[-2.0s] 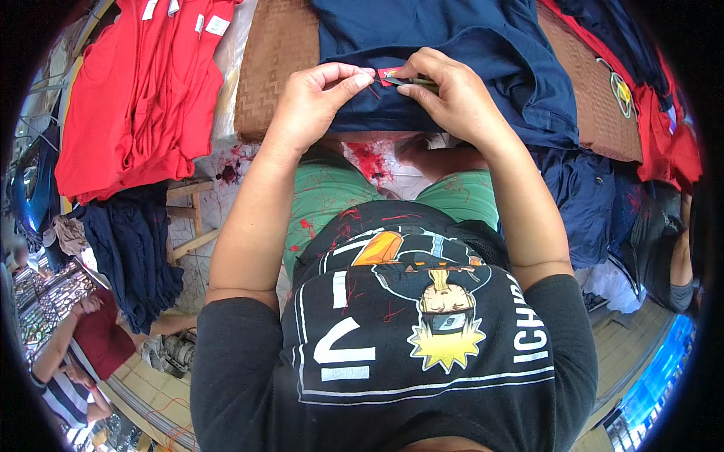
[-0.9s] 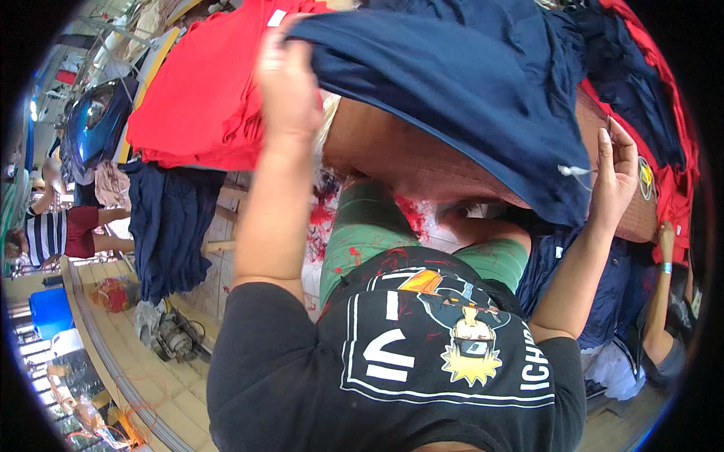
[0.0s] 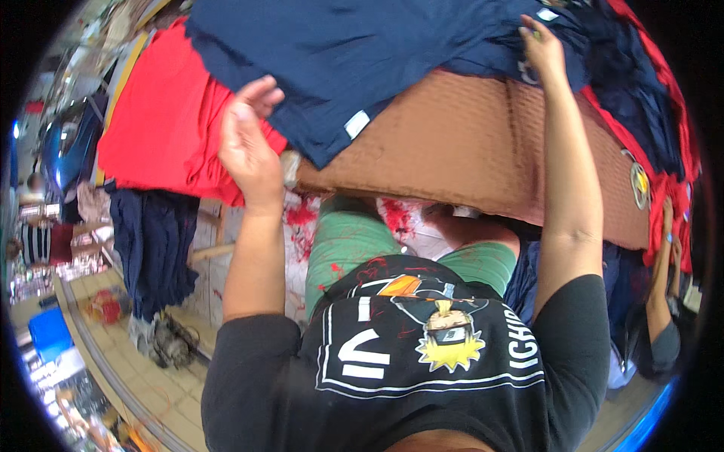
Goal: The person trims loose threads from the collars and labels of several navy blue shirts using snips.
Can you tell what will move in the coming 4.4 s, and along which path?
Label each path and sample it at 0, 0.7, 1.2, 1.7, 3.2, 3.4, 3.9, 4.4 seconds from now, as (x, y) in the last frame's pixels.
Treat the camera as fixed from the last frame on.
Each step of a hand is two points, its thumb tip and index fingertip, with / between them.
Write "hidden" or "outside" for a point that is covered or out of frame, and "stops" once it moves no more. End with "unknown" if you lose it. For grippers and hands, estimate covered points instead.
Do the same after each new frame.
navy blue shirt: (339, 56) (383, 115) (387, 115) (393, 120) (388, 118) (386, 118) (405, 128) (396, 120)
yellow-handled thread snips: (534, 34) (554, 189) (512, 188) (546, 189) (529, 197) (524, 194) (534, 195) (535, 189)
left hand: (246, 102)/(266, 83) (272, 160)/(268, 136) (496, 174)/(511, 158) (500, 186)/(503, 177) (501, 176)/(495, 169) (498, 175)/(493, 170) (482, 206)/(467, 203) (494, 190)/(499, 171)
right hand: (520, 30)/(521, 21) (535, 186)/(532, 184) (500, 187)/(514, 170) (525, 188)/(518, 180) (525, 203)/(530, 189) (519, 200)/(524, 188) (528, 199)/(533, 185) (530, 195)/(533, 183)

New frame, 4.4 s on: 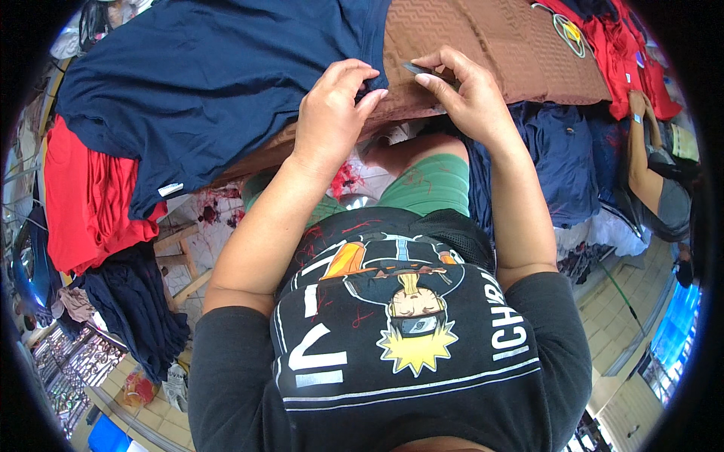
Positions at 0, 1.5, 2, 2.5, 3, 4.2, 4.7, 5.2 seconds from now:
navy blue shirt: (232, 81) (229, 78) (231, 84) (230, 90) (230, 88) (228, 60) (230, 85) (229, 84)
yellow-handled thread snips: (427, 71) (446, 66) (399, 80) (374, 111) (371, 111) (438, 49) (404, 83) (408, 87)
left hand: (379, 93)/(374, 72) (268, 102)/(262, 154) (339, 117)/(334, 98) (335, 126)/(335, 115) (338, 130)/(338, 119) (287, 163)/(292, 145) (375, 87)/(373, 57) (368, 84)/(358, 51)
right hand: (421, 79)/(422, 65) (440, 74)/(436, 55) (396, 90)/(396, 73) (376, 120)/(374, 103) (370, 119)/(369, 103) (431, 55)/(433, 34) (382, 85)/(390, 69) (394, 93)/(402, 68)

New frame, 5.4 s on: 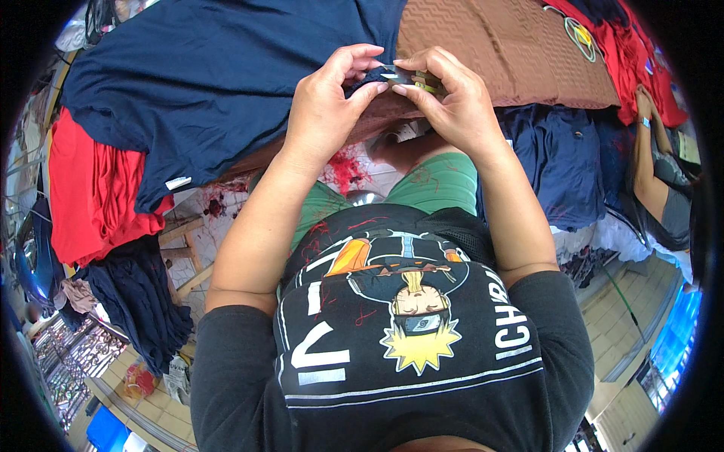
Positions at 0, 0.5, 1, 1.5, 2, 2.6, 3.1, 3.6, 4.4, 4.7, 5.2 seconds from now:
navy blue shirt: (238, 77) (232, 73) (227, 54) (229, 61) (234, 61) (233, 66) (232, 67) (243, 40) outside outside (308, 46)
yellow-handled thread snips: (411, 79) (453, 64) (418, 53) (445, 54) (452, 58) (455, 74) (398, 80) (463, 37) hidden hidden (593, 59)
left hand: (384, 86)/(377, 48) (362, 60)/(385, 47) (364, 60)/(363, 45) (374, 103)/(364, 84) (372, 81)/(365, 56) (367, 82)/(362, 60) (366, 86)/(363, 58) outside outside unknown
right hand: (400, 89)/(406, 67) (422, 64)/(430, 60) (392, 62)/(386, 75) (412, 47)/(401, 60) (398, 59)/(396, 51) (406, 65)/(411, 58) (386, 87)/(398, 74) (431, 26)/(433, 28) unknown

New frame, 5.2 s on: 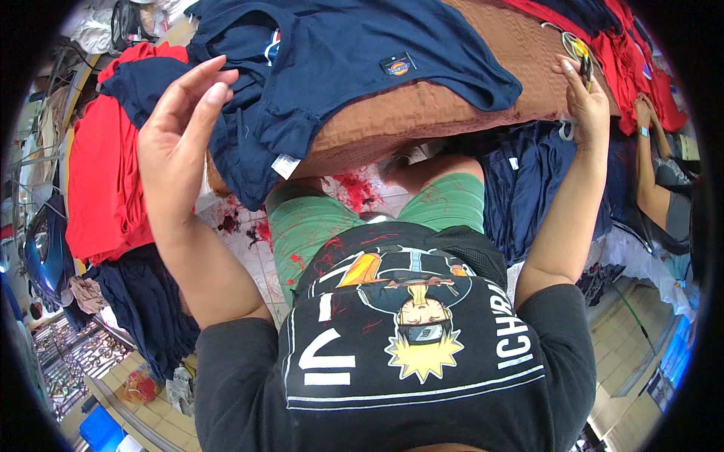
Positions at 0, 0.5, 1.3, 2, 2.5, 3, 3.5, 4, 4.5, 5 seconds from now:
navy blue shirt: (328, 68) (321, 71) (312, 91) (328, 82) (303, 102) (308, 96) (303, 96) (293, 99) (290, 102) (286, 99)
yellow-handled thread snips: (586, 70) (495, 71) (418, 95) (425, 91) (485, 57) (461, 82) (410, 99) (425, 93) (403, 123) (416, 78)
left hand: (220, 89)/(218, 60) (275, 90)/(270, 84) (386, 104)/(381, 96) (350, 113)/(348, 148) (305, 139)/(292, 131) (302, 101)/(296, 81) (368, 125)/(374, 95) (375, 104)/(364, 103) (375, 95)/(364, 98) (375, 95)/(365, 101)
right hand: (563, 61)/(557, 55) (474, 59)/(479, 50) (416, 99)/(415, 87) (422, 96)/(419, 78) (461, 48)/(465, 37) (432, 76)/(435, 66) (389, 106)/(391, 103) (398, 97)/(399, 91) (377, 125)/(385, 118) (388, 91)/(390, 90)

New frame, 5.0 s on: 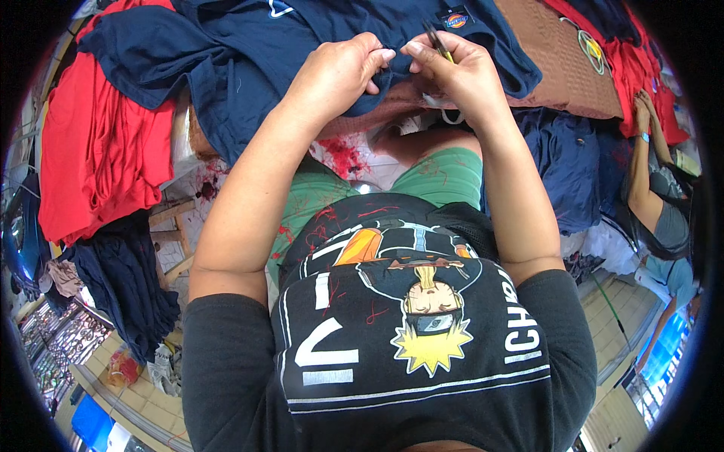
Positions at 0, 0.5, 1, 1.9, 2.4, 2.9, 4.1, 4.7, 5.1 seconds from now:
yellow-handled thread snips: (439, 45) (435, 57) (432, 59) (424, 72) (422, 78) (419, 79) (435, 85) (412, 98) (410, 98)
left hand: (391, 57)/(377, 62) (397, 79)/(390, 74) (385, 67)/(385, 66) (381, 54)/(375, 55) (377, 53)/(370, 53) (385, 57)/(377, 53) (338, 74)/(339, 59) (214, 106)/(250, 131) (320, 84)/(314, 80)
right hand: (408, 53)/(408, 53) (407, 56)/(408, 55) (425, 67)/(428, 51) (398, 83)/(407, 56) (399, 88)/(411, 67) (408, 87)/(417, 69) (401, 96)/(411, 71) (396, 107)/(399, 90) (397, 106)/(397, 89)

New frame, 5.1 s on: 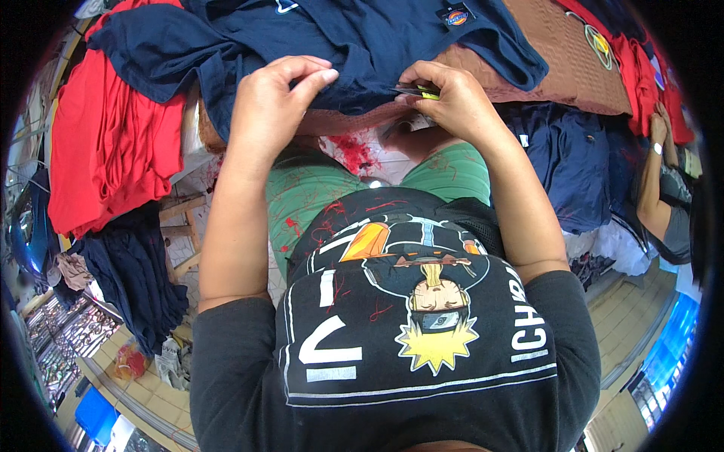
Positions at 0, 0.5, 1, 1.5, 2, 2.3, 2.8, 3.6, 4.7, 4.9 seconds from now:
navy blue shirt: (305, 45) (305, 45) (307, 50) (307, 49) (312, 45) (311, 43) (295, 38) (295, 38) (292, 11) (293, 0)
yellow-handled thread snips: (419, 92) (421, 80) (402, 95) (411, 94) (420, 85) (419, 83) (424, 74) (431, 65) (439, 17) (440, 17)
left hand: (328, 77)/(323, 74) (337, 100)/(332, 88) (355, 127)/(351, 116) (348, 132)/(333, 102) (369, 96)/(367, 83) (383, 83)/(381, 74) (361, 59)/(358, 63) (317, 91)/(327, 106) (332, 61)/(331, 22) (329, 41)/(326, 11)
right hand: (405, 99)/(406, 83) (407, 97)/(414, 73) (388, 104)/(393, 91) (390, 107)/(397, 80) (393, 88)/(400, 81) (388, 85)/(397, 84) (411, 85)/(410, 63) (430, 72)/(424, 50) (398, 21)/(402, 22) (403, 12)/(407, 19)

